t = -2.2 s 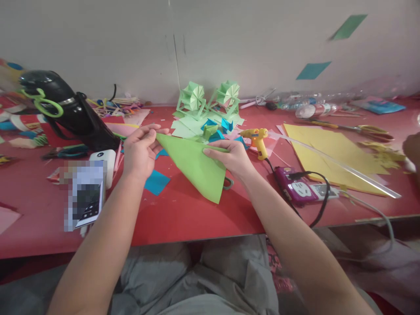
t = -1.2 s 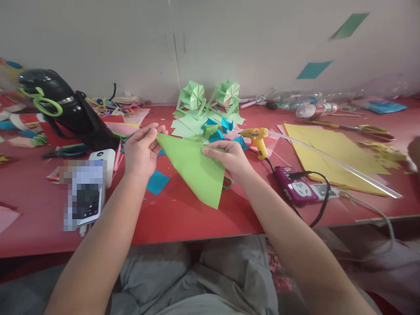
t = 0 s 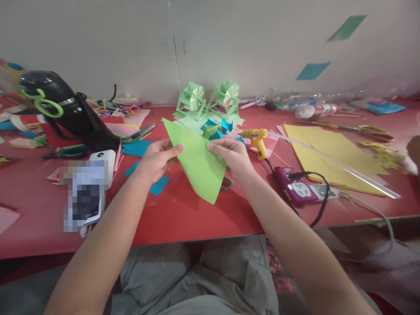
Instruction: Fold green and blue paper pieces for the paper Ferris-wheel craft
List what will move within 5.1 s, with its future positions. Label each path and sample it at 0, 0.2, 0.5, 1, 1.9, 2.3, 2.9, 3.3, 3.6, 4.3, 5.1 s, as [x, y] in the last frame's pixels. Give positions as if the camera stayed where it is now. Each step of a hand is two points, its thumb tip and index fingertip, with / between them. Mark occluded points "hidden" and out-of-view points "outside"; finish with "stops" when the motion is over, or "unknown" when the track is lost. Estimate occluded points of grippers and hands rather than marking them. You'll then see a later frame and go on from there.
green paper sheet: [199, 160] [200, 160] [196, 161] [195, 162] [194, 167] [198, 158] [198, 153] [201, 147] [203, 142] [205, 137] [190, 166]
left hand: [184, 145]/[181, 143] [178, 138]/[176, 144] [176, 137]/[173, 140] [167, 131]/[166, 139] [156, 128]/[155, 135] [183, 140]/[183, 141] [188, 141]/[187, 154] [192, 144]/[191, 157] [195, 147]/[191, 157] [189, 146]/[186, 151] [176, 155]/[174, 160]
right hand: [206, 144]/[209, 144] [208, 143]/[210, 143] [205, 147]/[208, 146] [202, 149]/[205, 149] [198, 153]/[202, 153] [207, 144]/[210, 144] [212, 139]/[213, 139] [216, 135]/[218, 136] [219, 133]/[221, 133] [221, 134]/[226, 134] [212, 147]/[218, 138]

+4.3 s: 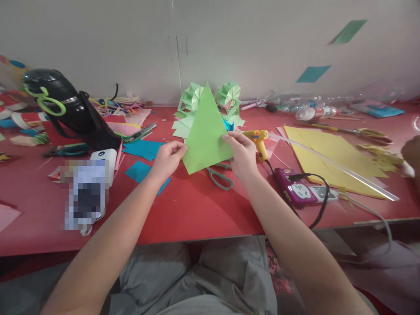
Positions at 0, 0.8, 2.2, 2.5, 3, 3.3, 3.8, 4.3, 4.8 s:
green paper sheet: [206, 137] [191, 166] [198, 186] [187, 176] [173, 167] [176, 163] [182, 180] [188, 168] [194, 147]
left hand: [190, 146]/[188, 151] [177, 155]/[175, 160] [194, 160]/[197, 163] [181, 152]/[183, 158] [162, 148]/[165, 150] [161, 145]/[164, 148] [195, 155]/[198, 156] [178, 151]/[179, 154] [155, 147]/[155, 150]
right hand: [223, 135]/[227, 135] [213, 147]/[219, 139] [204, 164]/[200, 167] [207, 164]/[206, 168] [218, 154]/[216, 158] [215, 141]/[215, 143] [204, 155]/[200, 158] [212, 146]/[209, 150] [230, 134]/[227, 138]

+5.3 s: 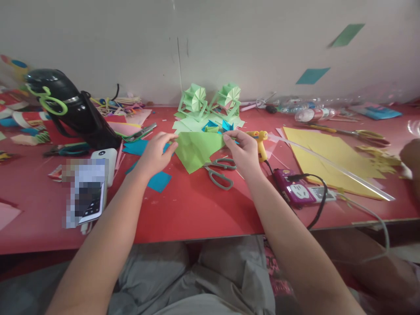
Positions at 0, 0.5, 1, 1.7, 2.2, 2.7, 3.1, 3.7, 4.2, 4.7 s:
green paper sheet: [198, 148] [196, 158] [189, 172] [185, 173] [184, 174] [184, 177] [198, 187] [175, 166] [192, 147] [197, 160]
left hand: [178, 143]/[179, 138] [186, 146]/[186, 148] [179, 151]/[179, 156] [174, 150]/[178, 154] [175, 152]/[179, 156] [177, 154]/[180, 160] [195, 161]/[197, 165] [163, 145]/[167, 149] [169, 140]/[171, 143] [193, 147]/[193, 141]
right hand: [224, 136]/[223, 137] [221, 140]/[221, 142] [220, 146]/[216, 143] [204, 158]/[205, 162] [203, 159]/[204, 162] [203, 155]/[205, 157] [202, 165]/[199, 168] [215, 159]/[215, 162] [203, 149]/[206, 157] [204, 152]/[204, 154]

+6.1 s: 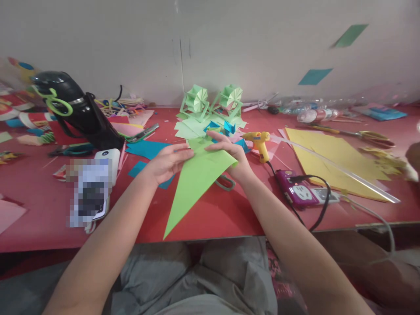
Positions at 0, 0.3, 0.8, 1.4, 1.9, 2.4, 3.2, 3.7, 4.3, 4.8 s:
green paper sheet: [199, 173] [201, 171] [199, 152] [203, 161] [205, 171] [191, 166] [188, 167] [191, 158] [191, 159] [196, 155]
left hand: [195, 152]/[192, 147] [199, 160]/[201, 151] [188, 143]/[185, 137] [176, 149]/[179, 145] [182, 150]/[176, 156] [191, 155]/[186, 162] [198, 153]/[195, 154] [190, 143]/[192, 145] [181, 134]/[191, 142] [190, 139]/[192, 146]
right hand: [209, 156]/[206, 151] [212, 151]/[207, 143] [207, 152]/[206, 147] [212, 151]/[209, 145] [208, 158]/[206, 155] [207, 156]/[206, 156] [203, 156]/[205, 161] [212, 148]/[212, 145] [211, 146]/[211, 146] [208, 149]/[208, 148]

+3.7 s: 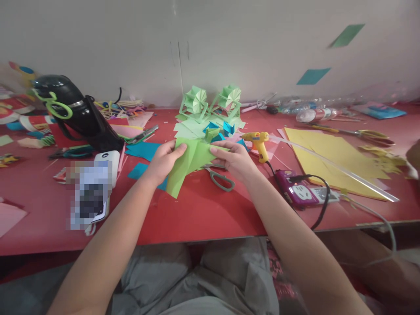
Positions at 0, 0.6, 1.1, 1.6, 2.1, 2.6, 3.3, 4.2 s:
green paper sheet: [190, 159] [191, 160] [195, 156] [195, 158] [195, 158] [198, 161] [202, 161] [208, 153]
left hand: [189, 144]/[191, 146] [179, 136]/[190, 144] [189, 140]/[191, 147] [188, 140]/[184, 150] [188, 141]/[185, 151] [193, 145]/[191, 150] [191, 143]/[190, 152] [204, 155]/[199, 157]
right hand: [211, 149]/[211, 146] [210, 147]/[210, 147] [207, 150]/[207, 148] [203, 152]/[204, 150] [204, 151]/[204, 149] [205, 150]/[206, 145] [206, 150]/[208, 146] [218, 139]/[221, 139]

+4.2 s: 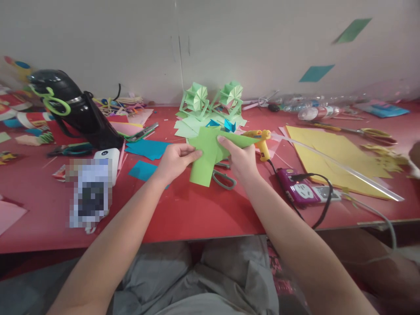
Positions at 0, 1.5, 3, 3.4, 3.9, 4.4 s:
green paper sheet: [210, 151] [203, 139] [200, 188] [182, 170] [197, 177] [201, 175]
left hand: [206, 153]/[200, 155] [176, 145]/[180, 145] [192, 160]/[192, 163] [166, 148]/[165, 152] [188, 154]/[189, 155] [181, 156]/[181, 158]
right hand: [220, 137]/[223, 136] [225, 134]/[225, 129] [206, 169]/[208, 173] [214, 162]/[216, 166] [204, 162]/[204, 166] [209, 160]/[206, 165]

